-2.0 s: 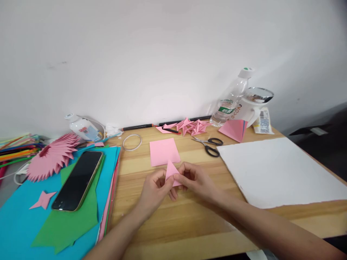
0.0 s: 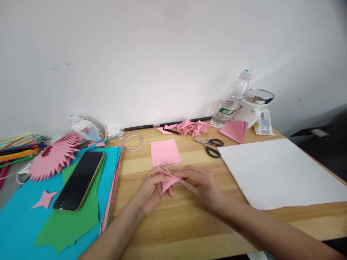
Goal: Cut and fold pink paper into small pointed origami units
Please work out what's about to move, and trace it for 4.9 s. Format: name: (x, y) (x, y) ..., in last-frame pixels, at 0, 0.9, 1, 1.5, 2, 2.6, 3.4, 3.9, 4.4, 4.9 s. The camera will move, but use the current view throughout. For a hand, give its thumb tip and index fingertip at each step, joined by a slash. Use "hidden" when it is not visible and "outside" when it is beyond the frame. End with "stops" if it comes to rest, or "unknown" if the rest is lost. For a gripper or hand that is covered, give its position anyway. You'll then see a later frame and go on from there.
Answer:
folded pink origami unit: (169, 180) (173, 183) (174, 184) (173, 188) (170, 181) (174, 174) (177, 174) stops
left hand: (171, 177)/(169, 175) (174, 181)/(173, 178) (175, 182)/(174, 179) (176, 178)/(174, 179) (174, 173)/(172, 171) (182, 179)/(174, 180) (175, 171)/(177, 181) (178, 174)/(178, 184) (179, 177)/(177, 186) (181, 177)/(177, 185)
right hand: (178, 181)/(171, 177) (180, 182)/(176, 185) (180, 184)/(179, 187) (181, 184)/(177, 190) (183, 179)/(182, 187) (176, 176)/(173, 174) (177, 175)/(175, 176) (177, 175)/(176, 174) (178, 174)/(177, 172) (177, 173)/(178, 171)

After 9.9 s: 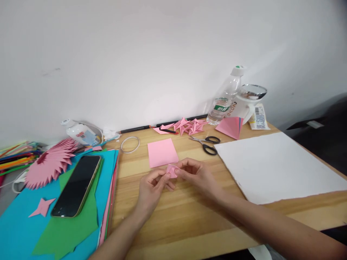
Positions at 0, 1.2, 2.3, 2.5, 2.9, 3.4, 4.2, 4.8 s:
folded pink origami unit: (172, 171) (177, 176) (176, 178) (173, 177) (173, 176) (172, 176) (171, 175) (174, 179)
left hand: (174, 174)/(175, 178) (169, 179)/(175, 177) (173, 178)/(170, 180) (171, 177)/(170, 179) (174, 179)/(167, 175) (174, 180)/(172, 176) (172, 178)/(175, 179) (170, 184)/(177, 184)
right hand: (175, 171)/(175, 172) (175, 179)/(172, 170) (175, 181)/(171, 175) (173, 188)/(169, 174) (175, 179)/(175, 178) (176, 178)/(172, 175) (176, 180)/(173, 180) (178, 186)/(174, 185)

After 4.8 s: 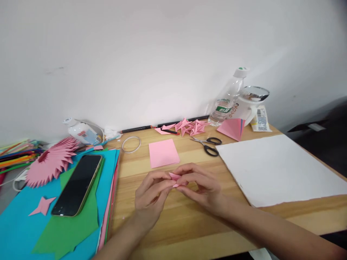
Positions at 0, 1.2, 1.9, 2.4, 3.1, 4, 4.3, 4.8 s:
folded pink origami unit: (176, 180) (174, 180) (179, 177) (182, 175) (178, 173) (176, 177) stops
left hand: (171, 185)/(179, 184) (173, 181)/(176, 187) (178, 182)/(175, 180) (174, 177)/(172, 179) (174, 181)/(180, 175) (180, 181)/(180, 179) (181, 181)/(177, 181) (179, 183)/(175, 183)
right hand: (179, 187)/(176, 185) (176, 184)/(175, 183) (178, 179)/(179, 177) (176, 179)/(178, 172) (176, 180)/(177, 172) (182, 168)/(175, 161) (177, 169)/(172, 166) (175, 171)/(175, 175)

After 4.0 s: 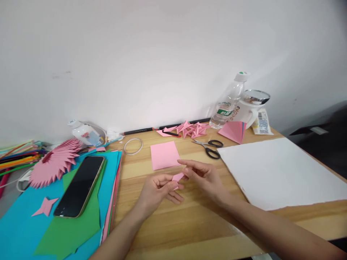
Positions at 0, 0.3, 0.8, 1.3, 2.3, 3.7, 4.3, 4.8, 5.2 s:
folded pink origami unit: (178, 178) (176, 178) (176, 179) (177, 166) (180, 140) stops
square pink paper sheet: (165, 155) (165, 155) (165, 155) (165, 155) (165, 156) (164, 156) (166, 167) (162, 162) (159, 160)
black-handled scissors: (209, 147) (209, 147) (209, 147) (209, 147) (209, 147) (209, 147) (209, 147) (203, 151) (188, 158)
left hand: (182, 183)/(182, 181) (183, 183)/(179, 183) (181, 185)/(177, 185) (165, 169)/(162, 165) (161, 170)/(163, 161) (160, 165)/(156, 159) (158, 165)/(158, 163) (152, 163)/(151, 156) (149, 161)/(149, 154)
right hand: (184, 169)/(177, 163) (179, 171)/(174, 168) (177, 173)/(177, 177) (183, 159)/(189, 170) (181, 163)/(177, 161) (185, 162)/(181, 155) (202, 153)/(193, 143) (211, 151)/(206, 150) (190, 159)/(183, 145)

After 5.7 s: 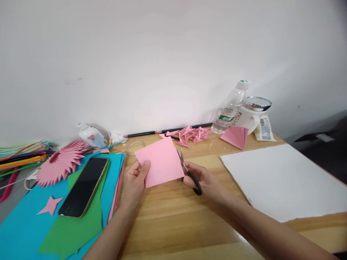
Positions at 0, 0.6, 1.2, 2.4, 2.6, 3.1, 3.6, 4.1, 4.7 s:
square pink paper sheet: (160, 162) (170, 170) (173, 171) (173, 171) (172, 171) (173, 172) (174, 172) (174, 175) (176, 161)
black-handled scissors: (188, 174) (196, 169) (198, 168) (200, 165) (198, 166) (199, 169) (200, 170) (213, 156) (214, 159)
left hand: (153, 163)/(153, 157) (163, 168)/(163, 167) (164, 170)/(165, 167) (164, 169)/(165, 166) (163, 169)/(164, 166) (166, 170)/(165, 166) (167, 170)/(166, 167) (166, 172)/(167, 172) (173, 182)/(177, 172)
right hand: (183, 180)/(176, 175) (182, 179)/(180, 171) (182, 180)/(181, 171) (184, 173)/(188, 171) (183, 176)/(186, 172) (182, 180)/(185, 173) (182, 180)/(189, 177) (200, 154)/(199, 153) (198, 158)/(203, 154)

